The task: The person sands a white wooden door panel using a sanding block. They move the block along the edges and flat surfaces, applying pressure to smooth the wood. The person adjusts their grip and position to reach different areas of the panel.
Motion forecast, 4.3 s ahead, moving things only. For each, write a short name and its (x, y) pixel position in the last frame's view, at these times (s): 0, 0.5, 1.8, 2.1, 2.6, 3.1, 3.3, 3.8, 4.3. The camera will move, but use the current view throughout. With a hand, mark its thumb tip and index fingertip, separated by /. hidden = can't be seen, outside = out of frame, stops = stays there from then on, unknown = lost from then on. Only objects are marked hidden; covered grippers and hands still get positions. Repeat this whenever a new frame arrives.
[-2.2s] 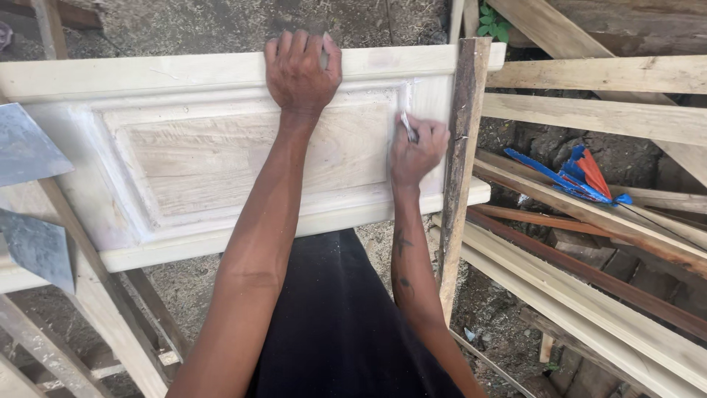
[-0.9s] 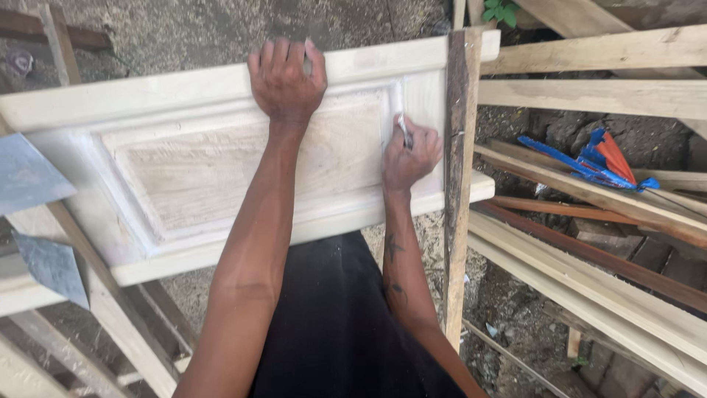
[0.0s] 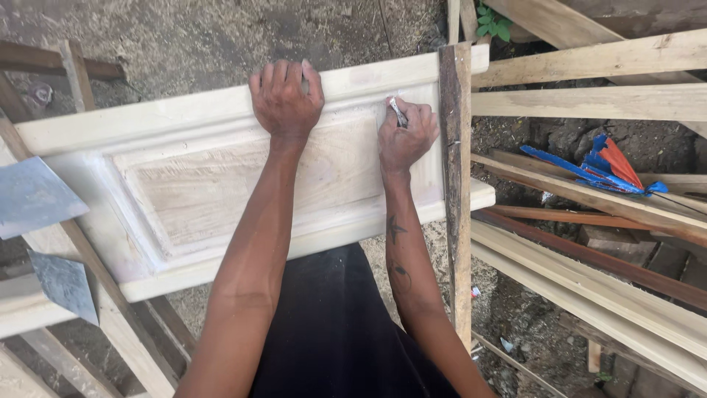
small folded sandpaper block: (398, 112) (398, 129) (388, 148) (392, 146) (392, 162) (388, 146) (386, 123) (385, 128) (381, 119)
right hand: (389, 105)/(395, 105) (389, 122)/(394, 119) (381, 130)/(389, 140) (385, 133)/(392, 143) (387, 146)/(392, 153) (384, 131)/(389, 138) (385, 126)/(390, 127) (381, 127)/(387, 128) (386, 120)/(387, 118)

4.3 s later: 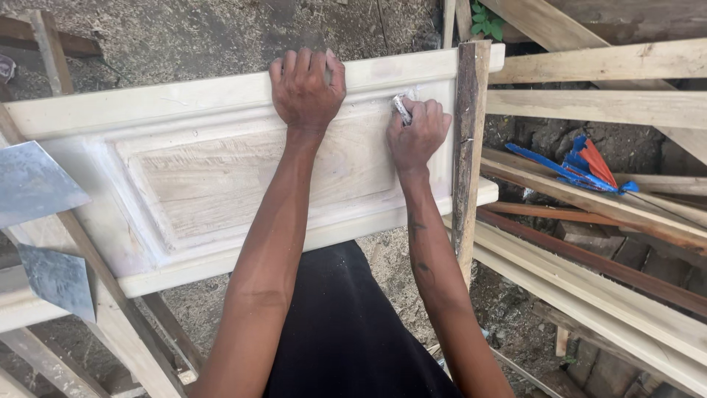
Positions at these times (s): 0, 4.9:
small folded sandpaper block: (402, 109) (409, 174)
right hand: (406, 111)/(408, 109) (401, 176)/(417, 178)

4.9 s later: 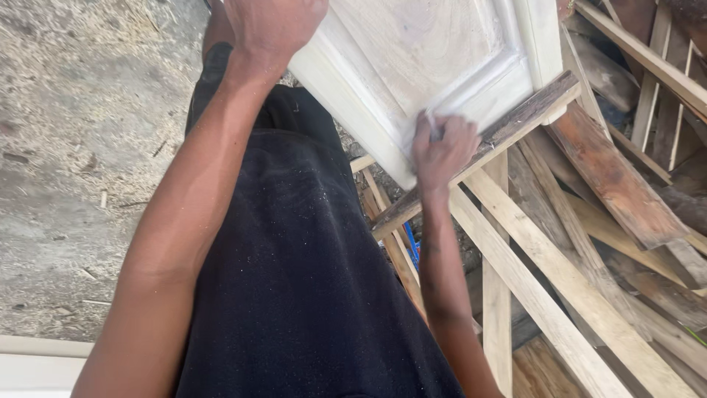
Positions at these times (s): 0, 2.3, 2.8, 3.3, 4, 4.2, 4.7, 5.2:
small folded sandpaper block: (432, 124) (445, 110) (412, 145) (456, 133) (477, 114) (513, 78) (529, 14) outside
right hand: (423, 119)/(435, 134) (429, 106)/(431, 115) (400, 140)/(411, 133) (459, 125)/(471, 119) (477, 101)/(475, 115) (508, 70)/(513, 77) (525, 19)/(533, 10) outside

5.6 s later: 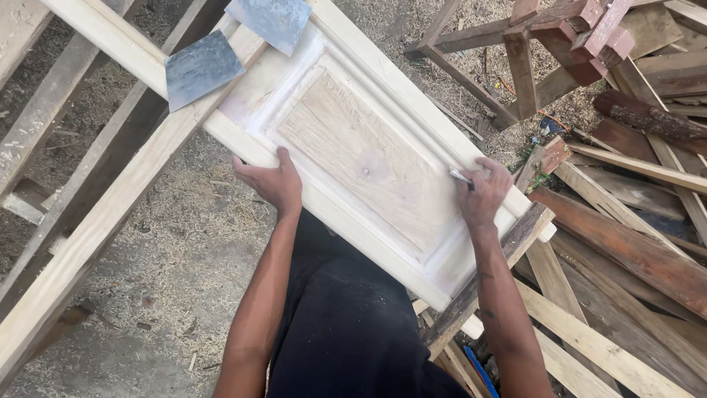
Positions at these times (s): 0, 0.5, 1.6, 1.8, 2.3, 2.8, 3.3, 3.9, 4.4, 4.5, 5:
small folded sandpaper block: (461, 177) (380, 95) (447, 162) (382, 98) (442, 163) (348, 81) (380, 108) (440, 170) (377, 103) (422, 143) (330, 62)
right hand: (454, 172)/(461, 174) (369, 101)/(387, 91) (433, 157)/(450, 138) (373, 97)/(381, 82) (432, 158)/(438, 151) (358, 88)/(359, 77) (386, 106)/(386, 105) (433, 163)/(439, 160) (376, 105)/(376, 93) (417, 140)/(421, 136) (345, 75)/(340, 59)

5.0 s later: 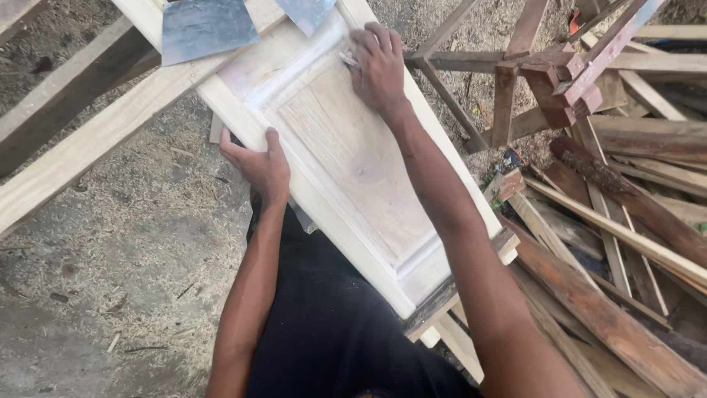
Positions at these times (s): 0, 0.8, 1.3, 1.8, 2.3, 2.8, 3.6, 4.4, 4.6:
small folded sandpaper block: (349, 59) (356, 47) (426, 140) (408, 123) (358, 46) (423, 151) (443, 174) (444, 178) (378, 79)
right hand: (361, 76)/(361, 58) (358, 60)/(366, 53) (405, 136)/(432, 123) (395, 124)/(418, 100) (349, 59)/(381, 21) (409, 155)/(466, 121) (422, 172)/(478, 149) (424, 175)/(470, 153) (360, 82)/(406, 49)

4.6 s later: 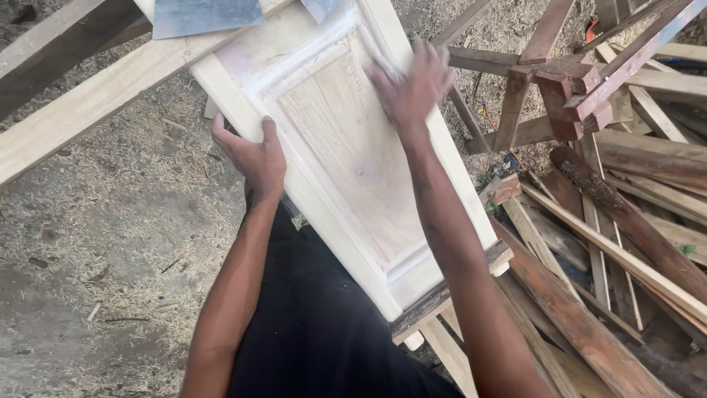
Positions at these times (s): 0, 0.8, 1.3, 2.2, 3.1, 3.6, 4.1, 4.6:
small folded sandpaper block: (386, 70) (399, 104) (423, 169) (424, 177) (390, 99) (434, 195) (382, 87) (395, 116)
right hand: (366, 72)/(419, 40) (388, 97)/(403, 91) (415, 154)/(425, 158) (419, 164)/(422, 168) (390, 98)/(394, 99) (430, 186)/(431, 186) (388, 92)/(388, 88) (403, 119)/(395, 106)

